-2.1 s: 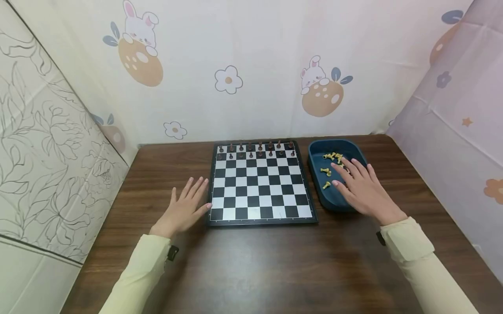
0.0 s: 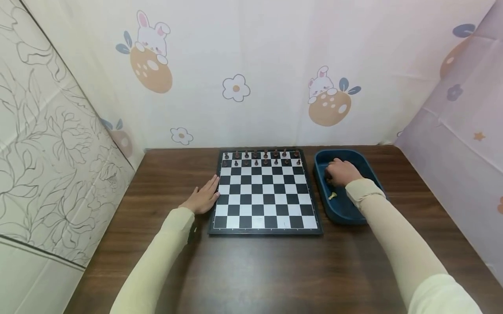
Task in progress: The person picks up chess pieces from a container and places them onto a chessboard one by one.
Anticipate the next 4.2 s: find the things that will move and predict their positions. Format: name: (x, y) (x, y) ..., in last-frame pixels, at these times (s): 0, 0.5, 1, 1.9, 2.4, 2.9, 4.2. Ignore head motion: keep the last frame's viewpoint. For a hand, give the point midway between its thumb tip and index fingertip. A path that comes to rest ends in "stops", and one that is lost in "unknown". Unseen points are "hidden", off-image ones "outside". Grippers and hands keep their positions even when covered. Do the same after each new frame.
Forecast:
gold chess rook: hidden hidden (337, 174) (323, 180) (318, 189) (315, 197) (309, 218)
right hand: (337, 180) (340, 178) (345, 177) (334, 180) (327, 190) (322, 199) (316, 221)

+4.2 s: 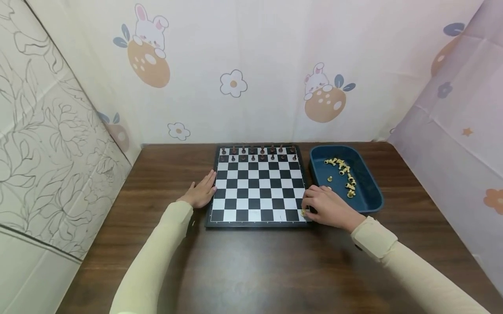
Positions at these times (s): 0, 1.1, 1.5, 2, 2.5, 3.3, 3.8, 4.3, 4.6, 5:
gold chess pawn: (330, 179) (330, 179) (330, 179) (330, 179) (331, 179) (338, 178) (335, 176) (325, 182) (318, 186) (309, 192)
right hand: (312, 214) (340, 174) (341, 176) (339, 179) (341, 179) (348, 179) (344, 178) (333, 182) (327, 185) (318, 192)

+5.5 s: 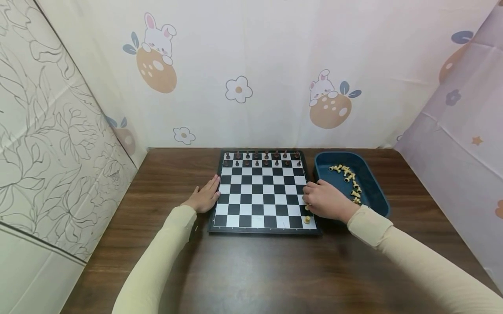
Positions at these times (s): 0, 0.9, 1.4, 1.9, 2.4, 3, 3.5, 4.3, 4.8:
gold chess bishop: (331, 197) (331, 197) (331, 197) (331, 197) (331, 197) (331, 199) (331, 198) (335, 197) (339, 188)
right hand: (314, 206) (320, 199) (331, 190) (337, 191) (337, 194) (340, 199) (339, 199) (342, 196) (348, 188)

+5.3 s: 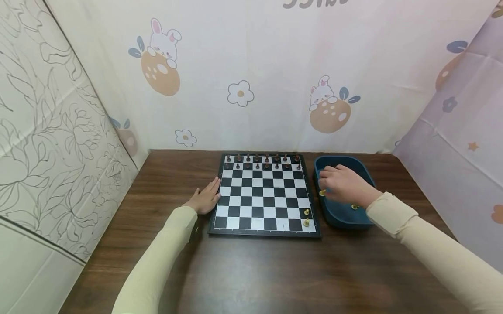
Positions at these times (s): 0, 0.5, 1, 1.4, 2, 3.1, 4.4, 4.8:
gold chess bishop: (324, 193) (304, 201) (288, 218) (285, 222) stops
right hand: (332, 194) (311, 204) (294, 219) (290, 222) (295, 216) (345, 184) (365, 206) (365, 207)

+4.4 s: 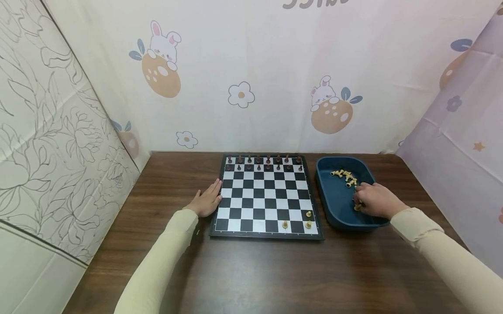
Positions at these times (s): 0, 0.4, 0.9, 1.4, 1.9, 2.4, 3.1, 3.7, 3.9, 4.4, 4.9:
gold chess knight: (358, 207) (358, 207) (356, 202) (347, 195) (327, 198) (313, 202) (299, 222) stops
right hand: (368, 208) (367, 208) (365, 203) (357, 197) (337, 198) (321, 204) (305, 221) (302, 224) (302, 225) (310, 222) (338, 201)

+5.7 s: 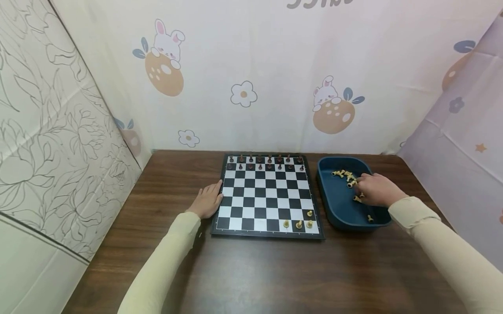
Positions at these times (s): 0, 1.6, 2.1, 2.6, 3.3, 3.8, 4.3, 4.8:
gold chess piece: (358, 199) (357, 198) (353, 194) (341, 187) (313, 188) (287, 191) (258, 205) hidden
right hand: (367, 199) (368, 199) (363, 195) (351, 188) (325, 186) (297, 191) (267, 204) (243, 218)

